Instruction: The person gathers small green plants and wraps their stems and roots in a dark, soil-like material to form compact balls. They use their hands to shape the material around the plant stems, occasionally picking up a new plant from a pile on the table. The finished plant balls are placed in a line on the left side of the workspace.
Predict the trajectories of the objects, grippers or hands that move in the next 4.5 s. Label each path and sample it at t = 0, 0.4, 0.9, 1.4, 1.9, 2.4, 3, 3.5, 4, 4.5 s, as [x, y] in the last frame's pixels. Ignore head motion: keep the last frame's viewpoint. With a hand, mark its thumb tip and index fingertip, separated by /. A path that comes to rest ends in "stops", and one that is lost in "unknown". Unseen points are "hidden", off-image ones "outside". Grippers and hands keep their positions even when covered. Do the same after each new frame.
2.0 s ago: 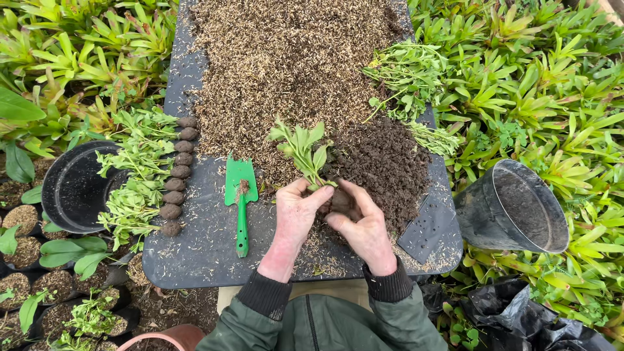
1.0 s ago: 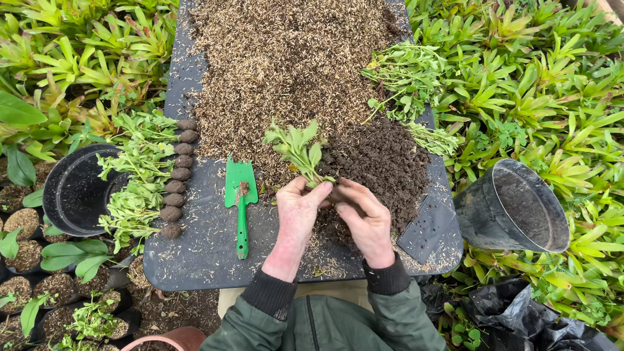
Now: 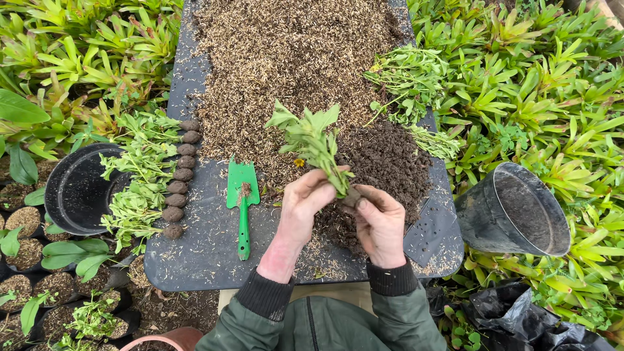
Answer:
leafy plant bunch with yellow flower and soil ball: [320, 153] [299, 170] [289, 174] [277, 179] [272, 176] [279, 177] [293, 180] [286, 178] stops
left hand: [337, 185]/[343, 174] [343, 187]/[357, 186] [324, 180]/[346, 184] [309, 181]/[321, 191] [303, 183]/[310, 190] [310, 174]/[320, 181] [322, 175]/[332, 179] [323, 178]/[331, 186] [318, 181]/[324, 186] [316, 178]/[327, 179]
right hand: [358, 203]/[362, 187] [355, 201]/[353, 191] [330, 210]/[335, 192] [347, 200]/[345, 186] [371, 188]/[369, 178] [370, 189]/[373, 176] [343, 200]/[345, 189] [332, 207]/[329, 203] [336, 206]/[334, 198] [331, 205]/[333, 194]

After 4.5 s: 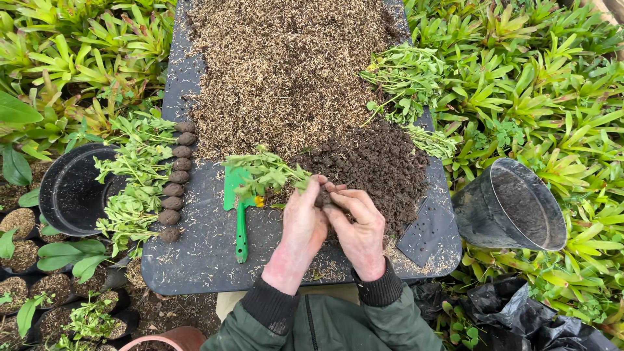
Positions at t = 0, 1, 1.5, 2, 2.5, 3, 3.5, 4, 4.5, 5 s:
leafy plant bunch with yellow flower and soil ball: [280, 176] [283, 180] [280, 167] [296, 158] [305, 154] [299, 151] [300, 145] [313, 149] [323, 150] [324, 154]
left hand: [312, 179]/[323, 179] [333, 191]/[328, 178] [325, 180]/[330, 176] [338, 186]/[347, 194] [328, 202]/[337, 182] [326, 201]/[331, 176] [318, 197]/[329, 176] [319, 205]/[324, 182] stops
right hand: [328, 206]/[329, 195] [336, 208]/[340, 193] [338, 203]/[341, 186] [336, 207]/[346, 189] [351, 206]/[355, 194] [335, 218]/[347, 195] [341, 209]/[342, 198] [338, 214]/[342, 201] [335, 215]/[339, 208] [337, 220]/[341, 213]

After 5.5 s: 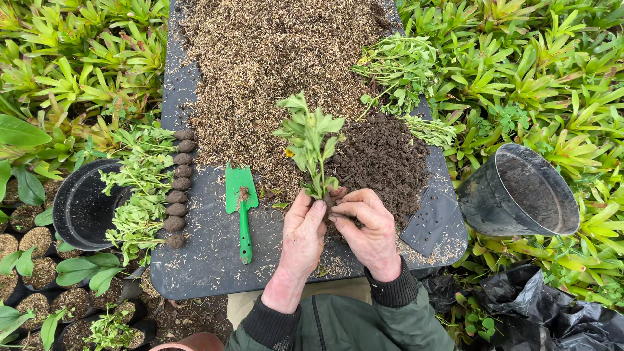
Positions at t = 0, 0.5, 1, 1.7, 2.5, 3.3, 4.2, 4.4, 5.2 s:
leafy plant bunch with yellow flower and soil ball: [314, 153] [310, 153] [284, 162] [275, 169] [275, 164] [289, 158] [301, 176] [278, 183] [269, 203]
left hand: [321, 205]/[325, 184] [318, 202]/[330, 190] [303, 196]/[316, 196] [301, 192]/[311, 192] [304, 197]/[317, 200] [316, 208]/[332, 196] [325, 216]/[331, 192] [315, 212]/[324, 190] [314, 212]/[322, 196]
right hand: [331, 215]/[334, 210] [335, 218]/[331, 211] [335, 215]/[330, 204] [316, 218]/[321, 204] [317, 220]/[322, 208] [319, 223]/[324, 203] [328, 218]/[328, 204] [325, 229]/[330, 198] [324, 224]/[326, 209]

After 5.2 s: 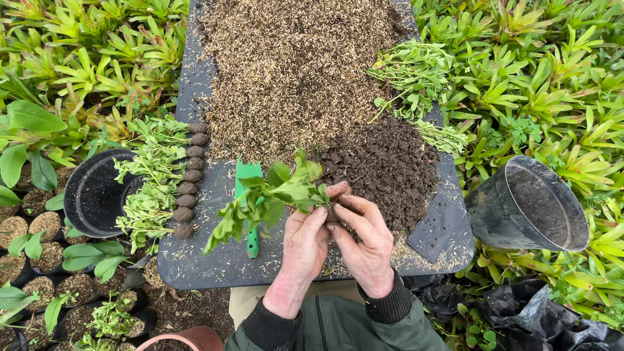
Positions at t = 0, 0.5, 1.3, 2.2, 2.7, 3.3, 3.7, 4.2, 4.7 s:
leafy plant bunch with yellow flower and soil ball: [281, 198] [268, 201] [267, 195] [271, 201] [273, 202] [272, 192] [279, 195] [271, 190] [274, 182]
left hand: [325, 209]/[333, 194] [323, 211]/[331, 197] [324, 210]/[337, 194] [327, 217]/[332, 186] [308, 205]/[318, 196] [317, 203]/[333, 196] [305, 193]/[314, 191] [312, 194]/[320, 193] [316, 189]/[324, 187]
right hand: [335, 221]/[337, 206] [331, 223]/[332, 211] [328, 224]/[328, 205] [327, 224]/[335, 209] [333, 226]/[342, 199] [325, 226]/[331, 201] [336, 219]/[332, 209] [338, 222]/[332, 210] [331, 225]/[324, 209]

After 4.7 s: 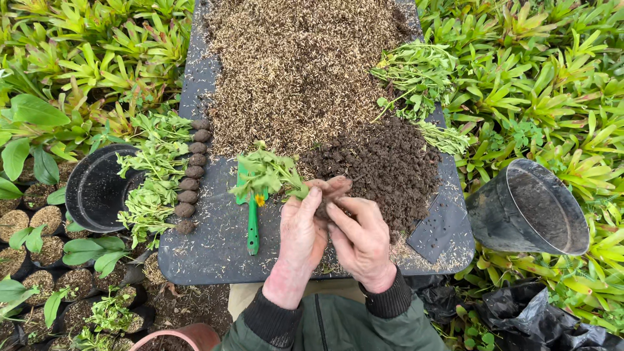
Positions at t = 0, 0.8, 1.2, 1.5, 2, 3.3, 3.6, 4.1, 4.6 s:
leafy plant bunch with yellow flower and soil ball: [278, 179] [299, 157] [302, 151] [293, 157] [283, 165] [297, 184] [291, 189] [263, 186] [270, 180]
left hand: [319, 186]/[327, 185] [322, 186]/[345, 180] [323, 191]/[343, 174] [319, 193]/[341, 184] [315, 194]/[322, 178] [324, 208]/[317, 191] [325, 209]/[320, 196] [309, 199]/[296, 180] [298, 207]/[290, 196]
right hand: [333, 223]/[327, 207] [327, 220]/[328, 206] [335, 217]/[347, 197] [336, 217]/[343, 199] [337, 222]/[351, 189] [334, 210]/[337, 188] [335, 212]/[338, 188] [331, 224]/[341, 186] [326, 225]/[324, 206]

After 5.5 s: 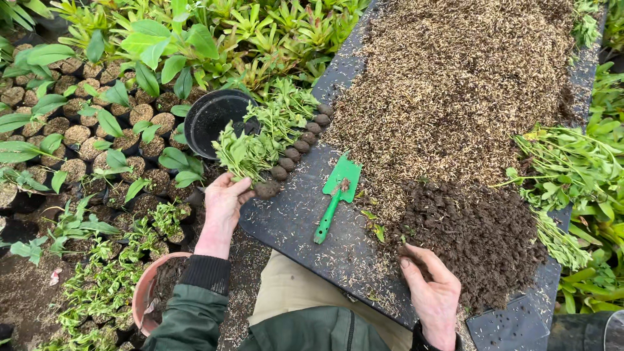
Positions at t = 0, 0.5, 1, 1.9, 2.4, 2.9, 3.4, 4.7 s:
leafy plant bunch with yellow flower and soil ball: [243, 161] [288, 86] [302, 85] [307, 85] [319, 84] stops
single thin green sprig: [524, 178] [524, 178] [524, 178] [524, 178] [524, 178] [524, 178] [530, 175] [424, 158]
left hand: [249, 179]/[240, 179] [300, 98]/[288, 91] [316, 94]/[310, 93] [314, 94]/[304, 97] [323, 105]/[324, 101] [364, 190]/[363, 171] [392, 211]/[396, 196] [426, 203]/[433, 194]
right hand: [402, 264]/[406, 245] [400, 272]/[402, 255] [410, 271]/[411, 256] [410, 273]/[412, 260] [418, 277]/[419, 262] [543, 204]/[544, 188] [547, 184]/[551, 171] [558, 172]/[555, 160]

